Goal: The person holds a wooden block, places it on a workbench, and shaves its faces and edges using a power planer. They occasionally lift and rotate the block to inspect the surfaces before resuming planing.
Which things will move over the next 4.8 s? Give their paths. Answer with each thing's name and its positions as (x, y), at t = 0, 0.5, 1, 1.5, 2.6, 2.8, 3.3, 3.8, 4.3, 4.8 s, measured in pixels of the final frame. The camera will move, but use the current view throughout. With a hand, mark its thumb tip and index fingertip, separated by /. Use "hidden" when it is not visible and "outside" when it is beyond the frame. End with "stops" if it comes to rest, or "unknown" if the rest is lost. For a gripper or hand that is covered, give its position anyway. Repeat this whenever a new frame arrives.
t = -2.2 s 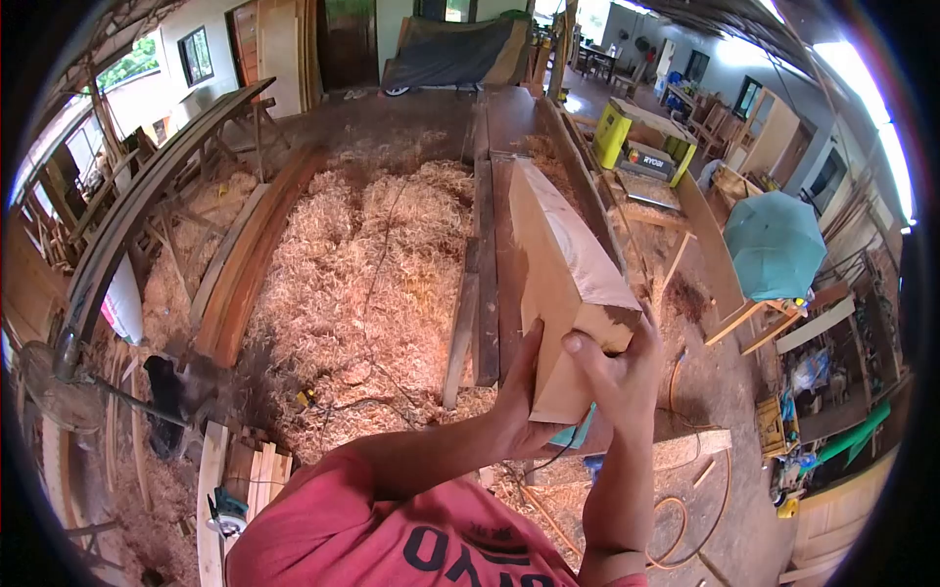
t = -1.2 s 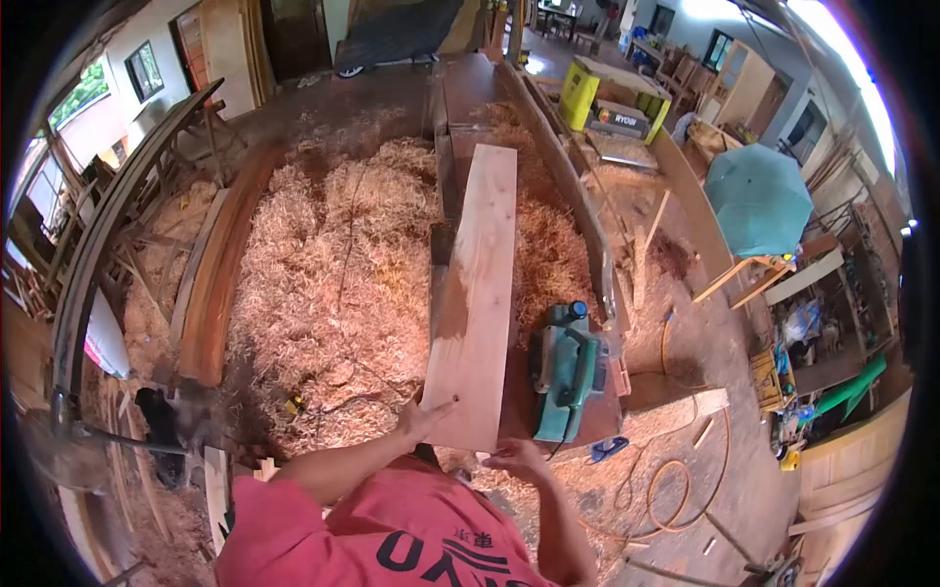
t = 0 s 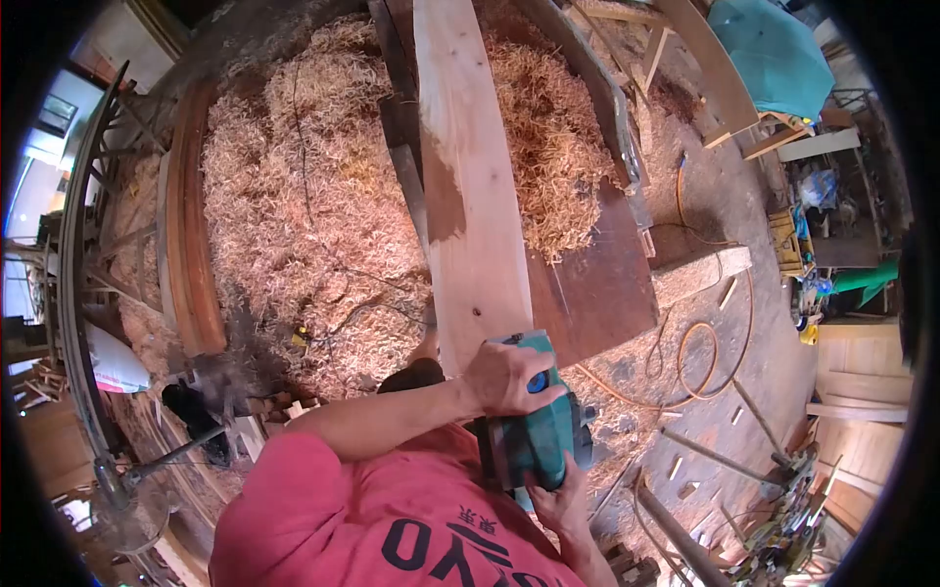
thick light wooden plank: (470, 176) (468, 158) (473, 166) (466, 149) (464, 124) (459, 112) (453, 69) (438, 44) (450, 49) (453, 53)
teal electric hand planer: (532, 418) (489, 219) (516, 272) (511, 259) (505, 324) (484, 217) (460, 1) outside outside (480, 67)
left hand: (555, 388)/(544, 370) (421, 155)/(421, 152) (425, 152)/(417, 142) (427, 153)/(418, 141) (424, 137)/(415, 128) (417, 67)/(414, 66) outside stops
right hand: (529, 474)/(539, 458) (503, 295)/(511, 282) (533, 348)/(533, 339) (530, 337)/(529, 345) (488, 403)/(504, 398) (469, 321)/(487, 309) (468, 63)/(479, 67) outside outside (486, 90)/(492, 108)

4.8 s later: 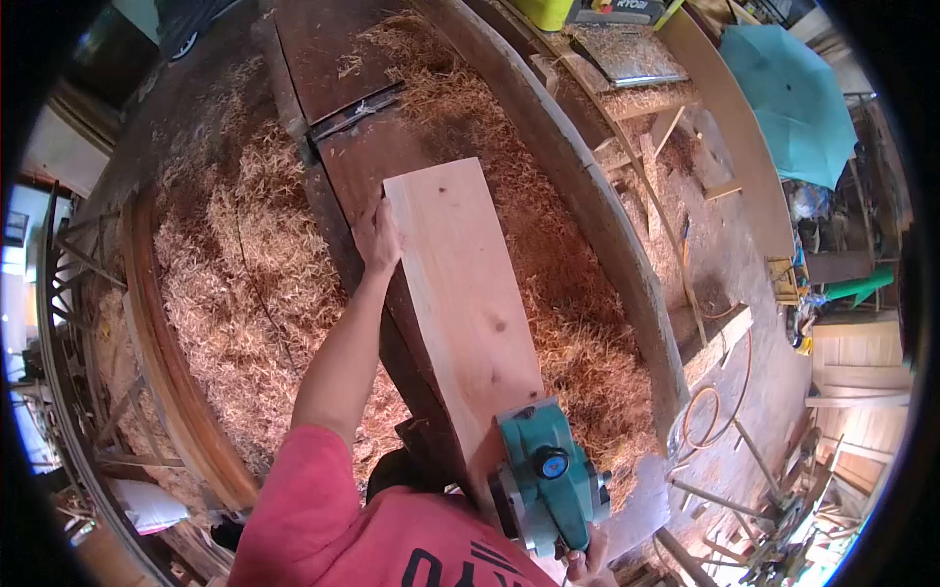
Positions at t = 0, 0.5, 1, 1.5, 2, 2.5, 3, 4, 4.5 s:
thick light wooden plank: (477, 338) (445, 319) (470, 343) (471, 353) (521, 471) (526, 516) outside outside hidden
teal electric hand planer: (549, 481) (509, 313) (463, 143) (558, 467) (641, 578) outside outside stops
left hand: (385, 199)/(385, 185) (385, 201)/(383, 185) (385, 200)/(386, 185) (384, 200)/(381, 189) (511, 495)/(515, 473) outside/(528, 584) outside outside outside
right hand: (566, 553)/(564, 532) (528, 375)/(532, 380) (461, 135)/(472, 166) (557, 526)/(564, 498) outside/(637, 579) (631, 580)/(656, 573) outside unknown

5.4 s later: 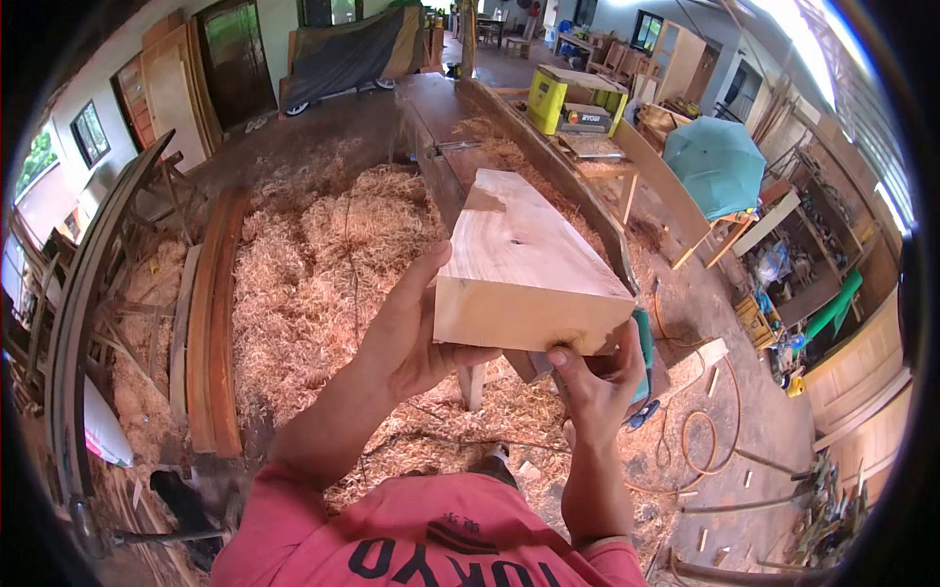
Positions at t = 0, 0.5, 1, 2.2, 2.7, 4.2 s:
thick light wooden plank: (526, 252) (524, 245) (509, 266) (521, 266) (522, 268) (516, 234)
teal electric hand planer: (643, 352) (643, 352) (643, 352) (613, 361) (542, 351) (509, 212)
left hand: (434, 245)/(491, 265) (486, 279)/(539, 268) (478, 304)/(517, 321) (487, 334)/(498, 334) (496, 327)/(503, 328) (494, 314)/(502, 321)
right hand: (550, 349)/(597, 300) (621, 335)/(651, 288) (584, 393)/(596, 353) (634, 385)/(635, 386) (540, 407)/(551, 406) (519, 241)/(524, 242)

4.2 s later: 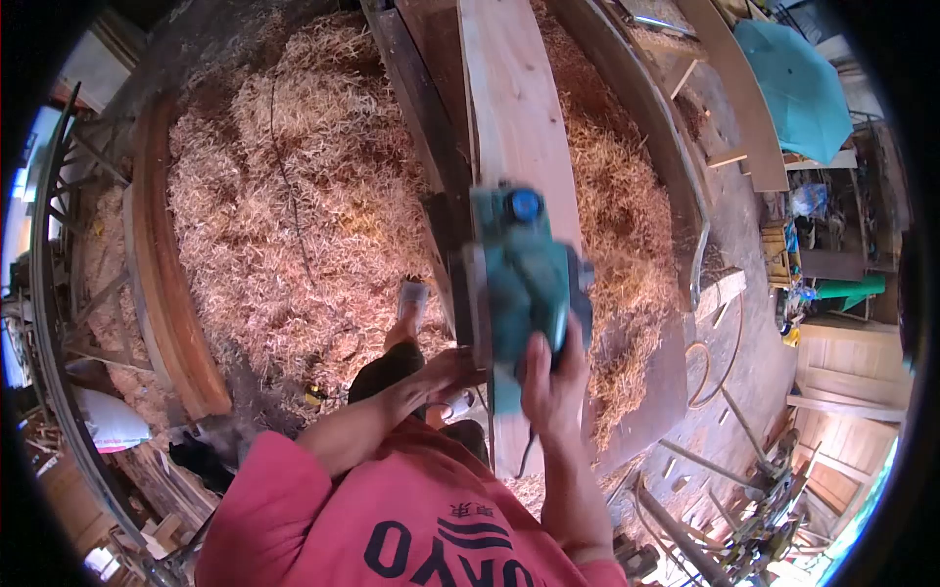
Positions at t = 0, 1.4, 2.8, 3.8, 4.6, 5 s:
thick light wooden plank: (529, 183) (524, 185) (520, 210) (520, 183) (531, 191) (522, 199)
teal electric hand planer: (526, 286) (508, 226) (486, 54) (518, 276) (506, 261) (504, 413)
left hand: (479, 355)/(491, 358) (481, 359)/(489, 358) (479, 341)/(486, 339) (470, 338)/(480, 343) (469, 308)/(483, 308) (462, 319)/(476, 319)
right hand: (537, 335)/(549, 308) (527, 265)/(539, 242) (496, 20)/(500, 25) (542, 332)/(561, 300) (523, 315)/(551, 274) (509, 498)/(536, 465)

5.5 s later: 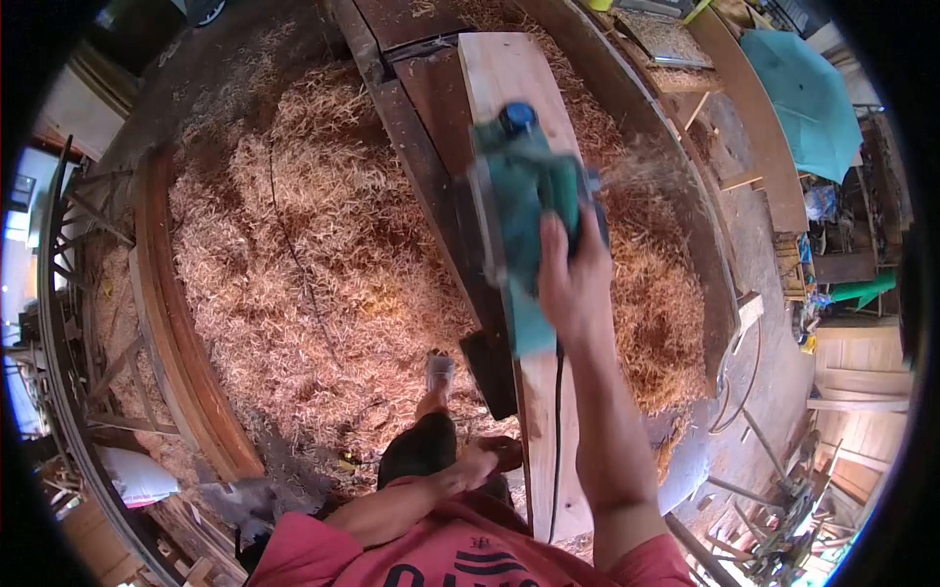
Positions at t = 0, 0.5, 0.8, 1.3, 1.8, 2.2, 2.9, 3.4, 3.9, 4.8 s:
thick light wooden plank: (540, 271) (552, 248) (569, 318) (556, 385) (438, 395) (415, 354) (343, 471) (549, 317) (586, 479) outside
teal electric hand planer: (532, 213) (547, 317) (576, 477) (679, 446) (678, 436) stops
left hand: (516, 449)/(521, 447) (498, 432)/(514, 434) (512, 497)/(520, 489) (512, 520)/(514, 503) (355, 575)/(318, 552) (288, 509)/(258, 481) (147, 309)/(155, 283) (433, 116)/(465, 79) (514, 542)/(520, 510) outside
right hand: (553, 222)/(565, 206) (561, 383)/(585, 335) (608, 555)/(615, 532) (697, 508)/(701, 494) (724, 462)/(767, 431) (657, 210)/(641, 131) (631, 543)/(653, 494) (601, 553)/(630, 537) outside/(626, 572) unknown

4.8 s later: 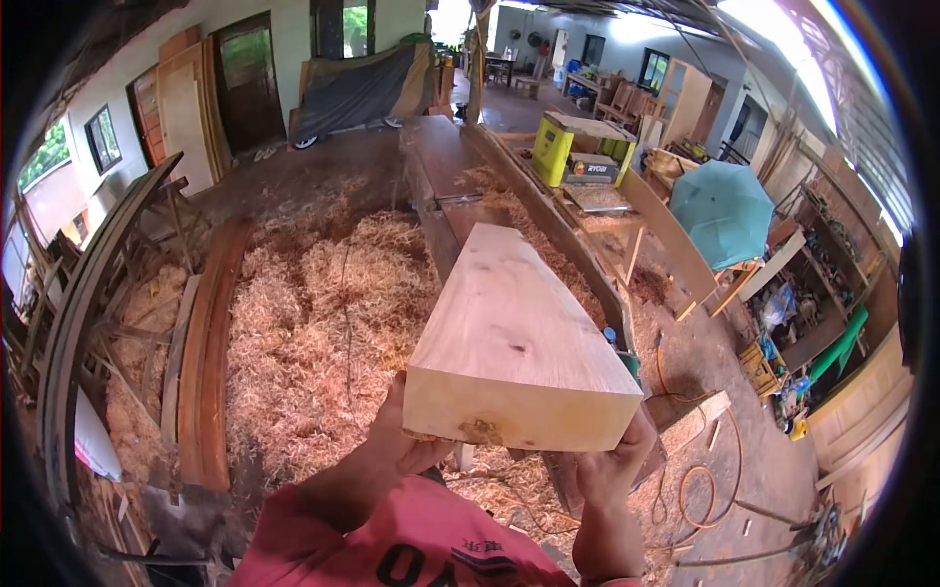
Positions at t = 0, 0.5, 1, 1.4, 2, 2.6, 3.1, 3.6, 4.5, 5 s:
thick light wooden plank: (517, 330) (513, 327) (525, 331) (506, 317) (509, 297) (509, 297) (503, 288) (505, 299) (504, 293) (502, 321)
teal electric hand planer: (626, 360) (626, 360) (626, 360) (606, 382) (587, 442) (527, 460) (521, 348) (521, 319) (519, 270) (515, 410)
left hand: (396, 369)/(458, 365) (382, 378)/(437, 361) (392, 360)/(465, 357) (466, 383)/(490, 400) (487, 358)/(484, 358) (545, 409)/(535, 401) (476, 309)/(477, 306) (476, 308)/(475, 306) (479, 300)/(478, 297) (459, 347)/(466, 349)
right hand: (559, 425)/(590, 379) (546, 436)/(597, 368) (553, 435)/(600, 364) (628, 397)/(646, 387) (600, 425)/(603, 418) (524, 464)/(536, 462) (520, 320)/(527, 321) (532, 294)/(540, 291) (523, 233)/(527, 239) (518, 425)/(530, 415)

